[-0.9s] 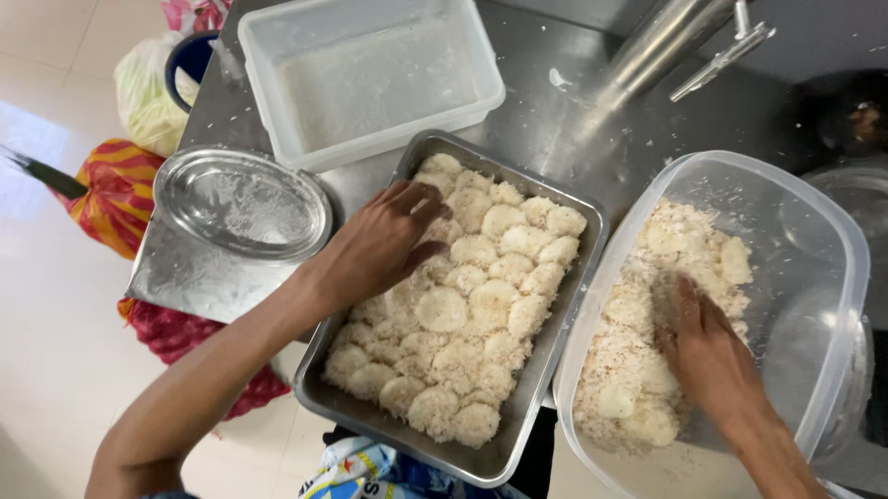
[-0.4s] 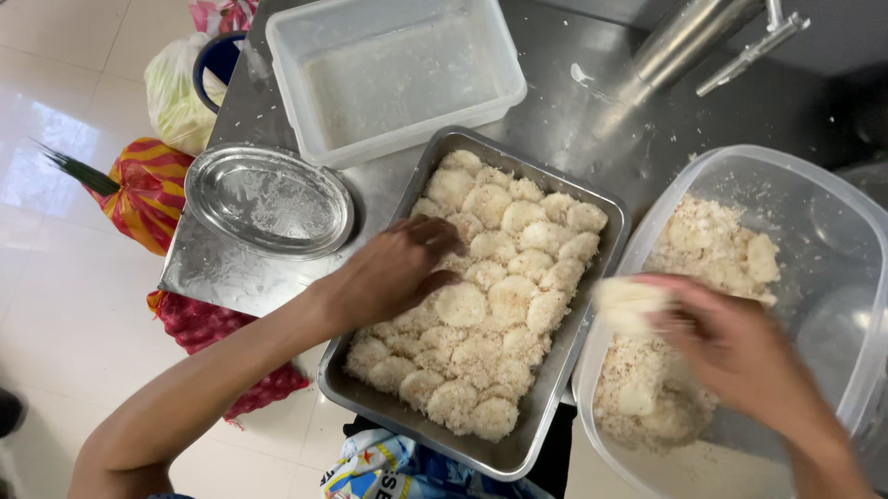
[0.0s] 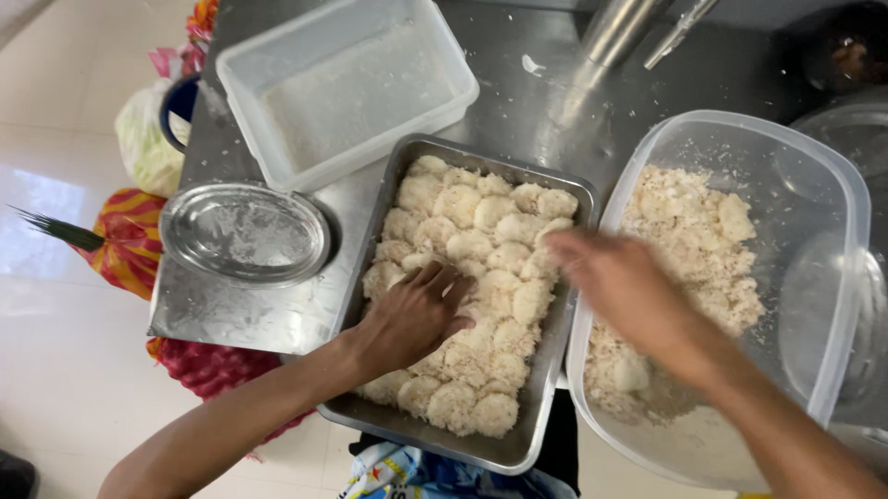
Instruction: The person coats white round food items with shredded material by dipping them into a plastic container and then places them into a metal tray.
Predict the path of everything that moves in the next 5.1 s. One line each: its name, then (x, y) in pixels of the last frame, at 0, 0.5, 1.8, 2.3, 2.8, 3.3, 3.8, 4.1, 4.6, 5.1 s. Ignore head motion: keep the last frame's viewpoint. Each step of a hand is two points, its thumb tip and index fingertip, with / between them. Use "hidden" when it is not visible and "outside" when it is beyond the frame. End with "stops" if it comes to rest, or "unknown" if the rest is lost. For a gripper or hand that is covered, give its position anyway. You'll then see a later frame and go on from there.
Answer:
white round coated cake: hidden hidden (640, 297) (496, 342) (514, 341) (507, 333) stops
left hand: (463, 322)/(462, 287) (453, 309)/(478, 301) (457, 281)/(466, 257) (455, 310)/(457, 282) (494, 343)/(500, 318) (461, 383)/(459, 317) (466, 409)/(444, 324) (493, 448)/(480, 354) (424, 376)/(417, 303) (480, 379)/(485, 303)
right hand: (561, 264)/(551, 250) (614, 287)/(630, 255) (637, 324)/(629, 284) (551, 319)/(534, 328) (556, 325)/(541, 310) (539, 352)/(512, 347) (659, 332)/(642, 295) (662, 348)/(646, 315) (673, 298)/(670, 276) (601, 341)/(582, 296)

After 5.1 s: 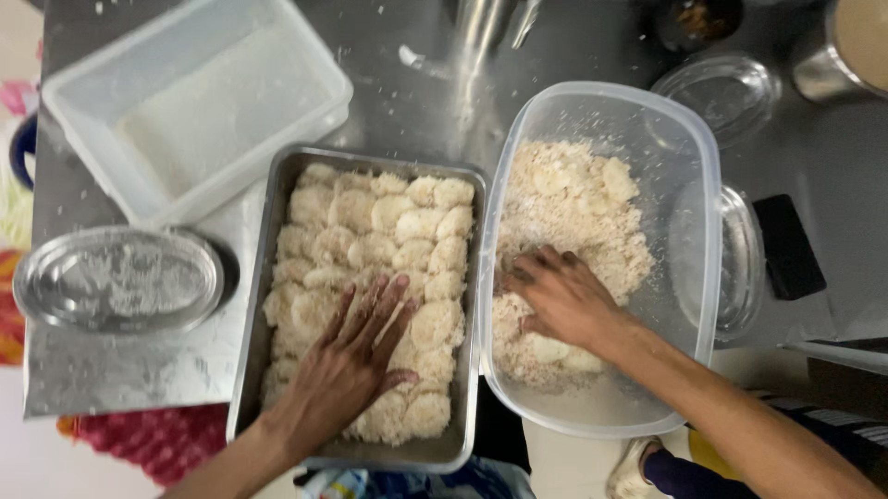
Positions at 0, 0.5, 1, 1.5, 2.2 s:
white round coated cake: hidden hidden (566, 222) (536, 255) (524, 274)
left hand: (414, 379)/(407, 301) (407, 362)/(402, 287) (408, 349)/(404, 281) (383, 324)/(373, 255) (390, 320)/(380, 255)
right hand: (534, 315)/(511, 273) (607, 317)/(563, 266) (575, 293)/(559, 267) (535, 277)/(531, 229) (532, 296)/(515, 250)

